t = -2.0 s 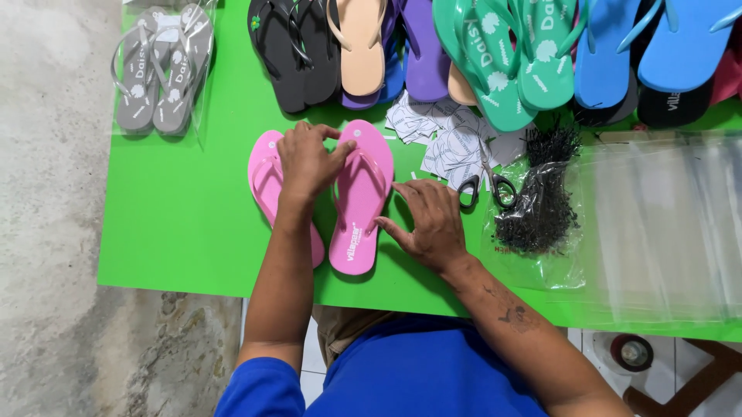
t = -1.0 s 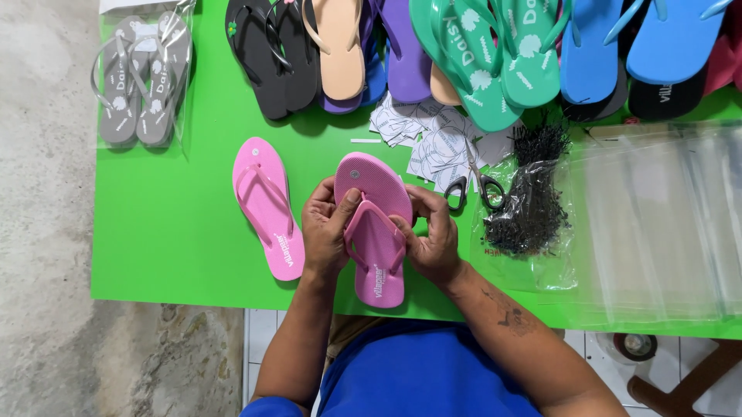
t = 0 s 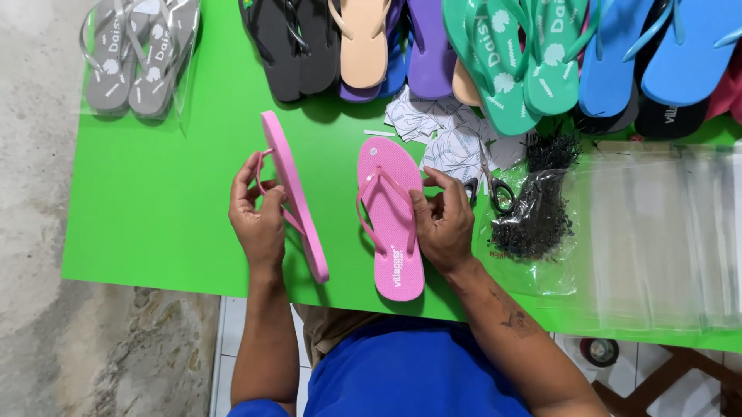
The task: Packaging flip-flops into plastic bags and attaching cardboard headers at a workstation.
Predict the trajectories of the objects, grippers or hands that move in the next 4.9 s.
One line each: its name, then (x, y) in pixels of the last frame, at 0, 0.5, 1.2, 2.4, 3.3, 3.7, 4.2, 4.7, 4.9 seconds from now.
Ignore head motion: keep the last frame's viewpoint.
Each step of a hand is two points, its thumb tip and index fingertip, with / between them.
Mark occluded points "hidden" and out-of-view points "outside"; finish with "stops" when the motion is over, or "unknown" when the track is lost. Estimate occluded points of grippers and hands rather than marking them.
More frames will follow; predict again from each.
pink flip-flop: (392, 218) (388, 216) (388, 216) (388, 216) (388, 216) (388, 216) (393, 208) (401, 204) (403, 203)
pink flip-flop: (292, 197) (358, 261) (406, 278) (461, 291) (361, 269) (331, 215) (339, 221) (343, 205) (345, 204)
left hand: (284, 192)/(258, 156) (346, 238)/(349, 239) (390, 241)/(407, 220) (469, 265)/(460, 251) (340, 258)/(301, 225) (288, 194)/(287, 173) (358, 248)/(313, 217) (352, 225)/(318, 195) (351, 224)/(318, 193)
right hand: (415, 189)/(426, 169) (410, 217)/(424, 168) (429, 223)/(427, 193) (486, 255)/(483, 264) (457, 271)/(443, 256) (438, 269)/(448, 246) (396, 292)/(410, 244) (398, 285)/(410, 244) (401, 284)/(412, 243)

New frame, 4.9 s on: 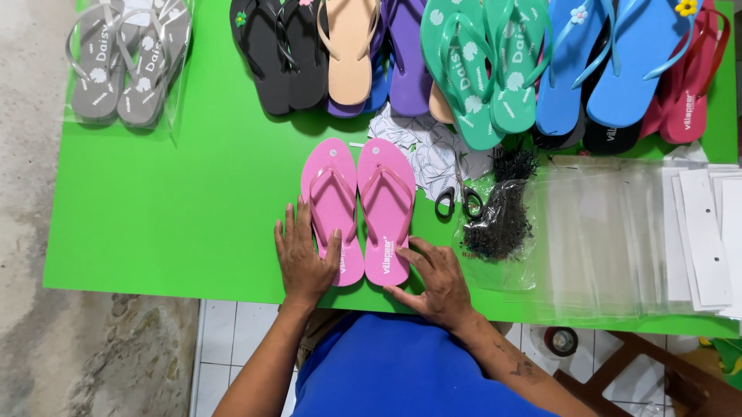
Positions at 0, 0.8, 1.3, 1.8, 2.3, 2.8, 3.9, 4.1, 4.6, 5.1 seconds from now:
thin black plastic loop fastener: hidden hidden hidden hidden hidden (542, 139) (419, 203) (403, 189) (382, 195) (373, 208)
left hand: (340, 232)/(309, 202) (340, 271)/(299, 249) (344, 264)/(304, 244) (342, 287)/(299, 252) (533, 284)/(537, 227) (526, 286)/(528, 225) (342, 238)/(318, 219) (342, 217)/(325, 196) (353, 205)/(353, 185) (351, 200)/(349, 198)
right hand: (386, 286)/(396, 248) (389, 285)/(403, 243) (395, 273)/(402, 238) (417, 285)/(437, 252) (565, 161)/(544, 146) (554, 135)/(563, 139) (472, 190)/(462, 194) (448, 181)/(438, 185) (426, 187)/(418, 192) (410, 194)/(401, 200)

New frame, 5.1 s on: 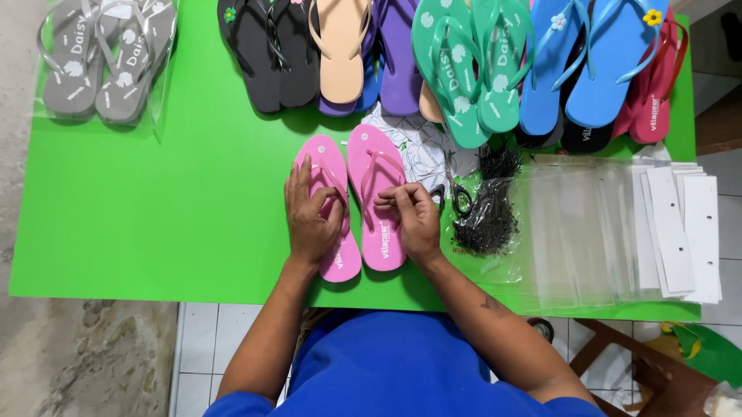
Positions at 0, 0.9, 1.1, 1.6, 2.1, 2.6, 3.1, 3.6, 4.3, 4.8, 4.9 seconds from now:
left hand: (342, 197)/(339, 194) (346, 199)/(339, 201) (346, 200)/(341, 203) (356, 209)/(352, 211) (354, 201)/(341, 179) (353, 202)/(352, 196) (355, 206)/(353, 199) (357, 205)/(357, 199) stops
right hand: (401, 189)/(392, 196) (382, 200)/(380, 205) (382, 200)/(380, 204) (374, 199)/(374, 199) (363, 199)/(365, 194) (368, 200)/(369, 196) (369, 201)/(370, 201) (368, 201)/(369, 201) (368, 201)/(369, 202) (368, 199)/(367, 197) (368, 199)/(367, 195)

